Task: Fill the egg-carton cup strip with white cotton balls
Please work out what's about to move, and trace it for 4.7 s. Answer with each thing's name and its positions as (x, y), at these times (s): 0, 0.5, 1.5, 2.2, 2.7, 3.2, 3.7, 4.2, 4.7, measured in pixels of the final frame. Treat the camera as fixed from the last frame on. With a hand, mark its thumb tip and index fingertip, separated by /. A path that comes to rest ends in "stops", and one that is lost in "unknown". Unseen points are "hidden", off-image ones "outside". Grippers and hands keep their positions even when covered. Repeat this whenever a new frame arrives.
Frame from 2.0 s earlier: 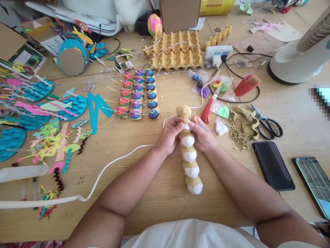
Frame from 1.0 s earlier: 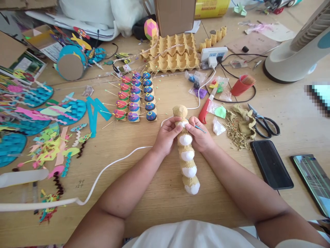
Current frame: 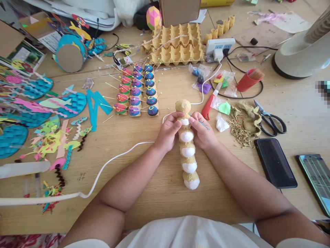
right hand: (188, 117)/(196, 122) (186, 119)/(193, 123) (189, 117)/(197, 124) (182, 122)/(197, 122) (186, 119)/(197, 123) (191, 116)/(196, 122) (189, 117)/(197, 123) (190, 118)/(197, 121) (185, 120)/(196, 122)

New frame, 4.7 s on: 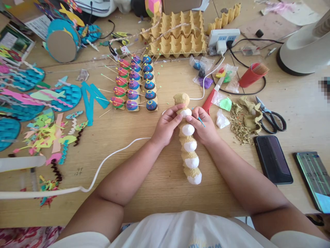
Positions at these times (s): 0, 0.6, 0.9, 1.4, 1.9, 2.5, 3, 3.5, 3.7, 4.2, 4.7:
egg-carton strip with white-topped cups: (188, 139) (185, 139) (187, 138) (185, 138) (186, 139) (183, 141) (182, 141) (184, 141) (185, 142) (187, 142) (188, 143)
left hand: (183, 114)/(183, 106) (185, 116)/(182, 106) (186, 117)/(183, 106) (186, 116)/(182, 106) (187, 116)/(183, 105) (183, 115)/(176, 113) (179, 109)/(175, 113) (181, 110)/(179, 113) (183, 112)/(179, 113) (179, 110)/(183, 112) (183, 116)/(181, 114)
right hand: (185, 116)/(197, 118) (189, 112)/(197, 119) (189, 111)/(198, 118) (187, 114)/(198, 118) (188, 112)/(197, 118) (184, 119)/(195, 121) (181, 118)/(194, 122) (188, 113)/(196, 119) (186, 114)/(197, 120) (190, 110)/(198, 119) (189, 112)/(198, 119)

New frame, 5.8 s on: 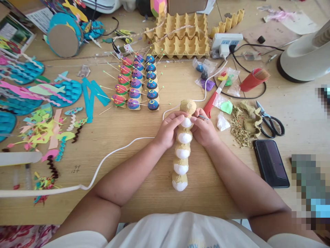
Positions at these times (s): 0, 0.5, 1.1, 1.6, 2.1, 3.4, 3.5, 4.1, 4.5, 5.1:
egg-carton strip with white-topped cups: (184, 145) (182, 146) (187, 145) (188, 146) (186, 147) (185, 147) (185, 147) (185, 146) (184, 141) (187, 139)
left hand: (186, 113)/(184, 116) (187, 118)/(182, 119) (182, 110)/(186, 114) (188, 119)/(188, 116) (187, 119)/(184, 118) (188, 118)/(185, 118) (185, 114)/(185, 116) (183, 110)/(185, 114) (183, 112)/(181, 108) (185, 113)/(179, 109)

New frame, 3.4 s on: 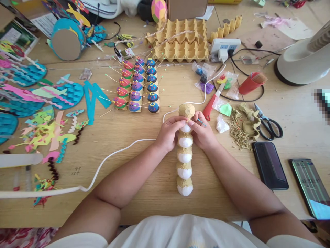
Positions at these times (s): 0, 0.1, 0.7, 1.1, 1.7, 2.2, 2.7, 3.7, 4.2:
egg-carton strip with white-topped cups: (185, 149) (185, 149) (185, 148) (184, 143) (187, 141) (188, 141) (188, 142) (187, 141) (192, 137)
left hand: (188, 121)/(185, 120) (185, 117)/(185, 119) (182, 113)/(184, 117) (182, 114)/(180, 111) (184, 116)/(178, 112) (188, 118)/(178, 112) (188, 118)/(179, 113) (185, 118)/(178, 109) (186, 118)/(184, 122)
right hand: (187, 121)/(196, 120) (189, 119)/(197, 120) (192, 118)/(196, 119) (189, 119)/(196, 120) (192, 116)/(199, 120) (192, 117)/(199, 120) (191, 118)/(199, 121) (193, 116)/(201, 120) (200, 111)/(203, 118)

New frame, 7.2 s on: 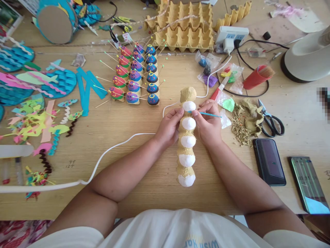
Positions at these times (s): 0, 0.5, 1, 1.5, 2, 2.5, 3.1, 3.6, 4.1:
left hand: (186, 104)/(184, 110) (185, 105)/(185, 112) (186, 104)/(185, 111) (187, 105)/(186, 114) (186, 105)/(180, 115) (189, 106)/(182, 117) (188, 106)/(183, 115) stops
right hand: (192, 110)/(198, 114) (199, 108)/(202, 113) (196, 109)/(201, 112) (201, 108)/(204, 114) (201, 108)/(205, 115) (195, 111)/(199, 115) (193, 110)/(202, 117) stops

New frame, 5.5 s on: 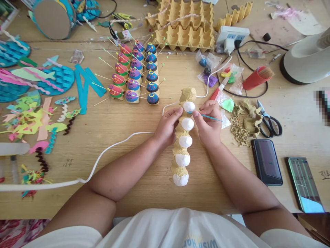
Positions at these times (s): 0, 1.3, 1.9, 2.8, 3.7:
egg-carton strip with white-topped cups: (185, 135) (183, 132) (183, 130) (193, 130) (189, 132)
thin blue sculpting tool: (206, 116) (203, 115) (212, 106) (208, 111) (207, 112)
left hand: (185, 104)/(184, 111) (177, 100)/(181, 105) (181, 103)/(181, 108) (192, 112)/(189, 108) (188, 111)/(187, 111)
right hand: (194, 111)/(198, 116) (192, 114)/(196, 116) (218, 100)/(207, 109) (198, 108)/(204, 111) (195, 110)/(201, 112)

